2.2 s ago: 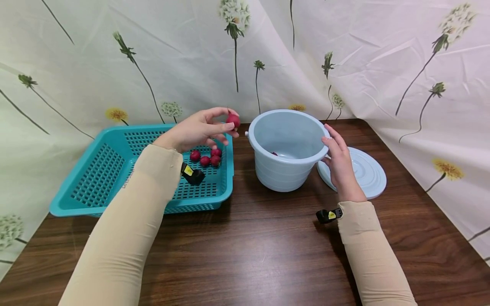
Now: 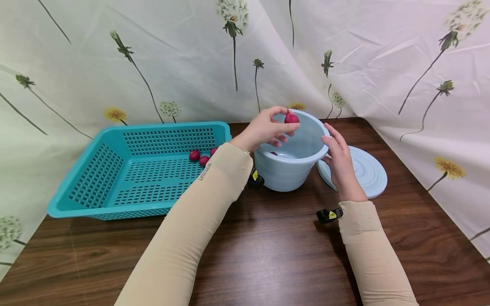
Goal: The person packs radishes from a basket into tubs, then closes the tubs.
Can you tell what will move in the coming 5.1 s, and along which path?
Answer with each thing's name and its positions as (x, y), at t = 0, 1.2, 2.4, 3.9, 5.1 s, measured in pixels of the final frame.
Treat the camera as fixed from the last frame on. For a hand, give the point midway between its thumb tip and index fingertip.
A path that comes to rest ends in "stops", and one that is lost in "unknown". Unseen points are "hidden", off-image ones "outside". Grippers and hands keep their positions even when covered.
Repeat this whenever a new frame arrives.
left hand: (286, 121) (287, 123) (244, 108) (211, 143) (209, 158)

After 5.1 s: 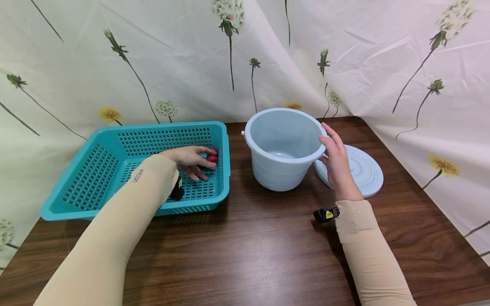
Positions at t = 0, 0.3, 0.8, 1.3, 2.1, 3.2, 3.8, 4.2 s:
red radish: (212, 159) (212, 159) (211, 161) (212, 162) (210, 152) (226, 127) (247, 123) (262, 122)
left hand: (206, 159) (204, 158) (203, 161) (205, 162) (201, 153) (218, 128) (240, 123) (254, 122)

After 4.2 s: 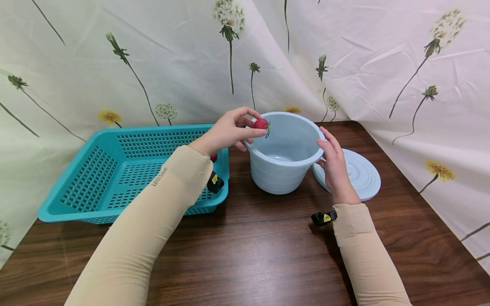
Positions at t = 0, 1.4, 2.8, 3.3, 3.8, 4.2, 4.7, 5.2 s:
red radish: (261, 125) (272, 130) (271, 154) stops
left hand: (253, 125) (265, 131) (239, 120) (213, 127) (197, 137) (192, 142) (186, 148) (185, 153)

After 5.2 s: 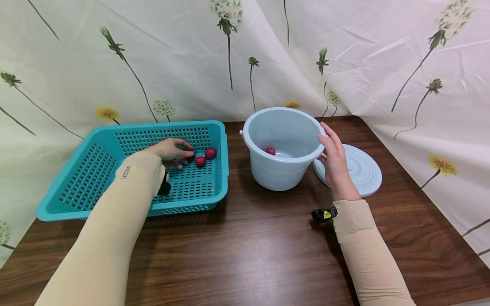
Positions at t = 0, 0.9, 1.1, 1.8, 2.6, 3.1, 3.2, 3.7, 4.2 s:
red radish: (189, 156) (191, 157) (191, 157) (194, 147) (208, 133) (226, 131) (230, 129) (245, 126) (259, 122)
left hand: (184, 151) (184, 153) (184, 154) (187, 146) (201, 131) (218, 128) (223, 127) (237, 121) (251, 118)

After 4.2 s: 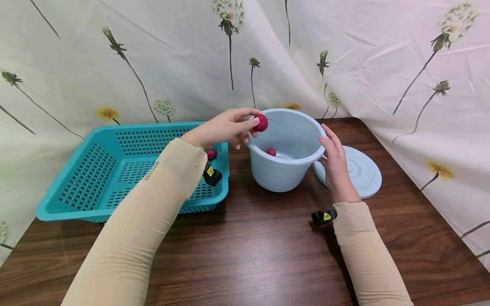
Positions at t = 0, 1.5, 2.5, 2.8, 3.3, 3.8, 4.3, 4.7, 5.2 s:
red radish: (260, 122) (281, 130) hidden hidden hidden hidden hidden hidden hidden
left hand: (252, 119) (273, 129) (271, 128) (272, 129) (251, 115) (201, 132) (196, 148) (195, 158) (196, 160)

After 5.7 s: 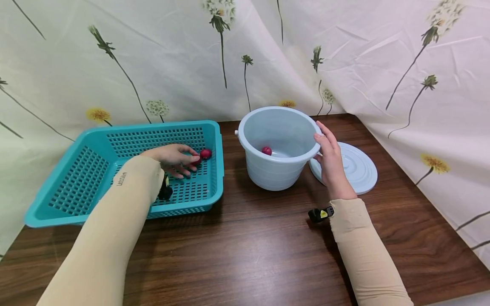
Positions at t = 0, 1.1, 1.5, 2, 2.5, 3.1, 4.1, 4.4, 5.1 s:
red radish: (195, 160) (196, 148) (200, 139) (201, 126) (213, 120) (236, 113) (268, 125) (269, 127) (270, 129)
left hand: (188, 156) (190, 145) (194, 138) (195, 124) (205, 117) (230, 112) (261, 124) (263, 128) (263, 130)

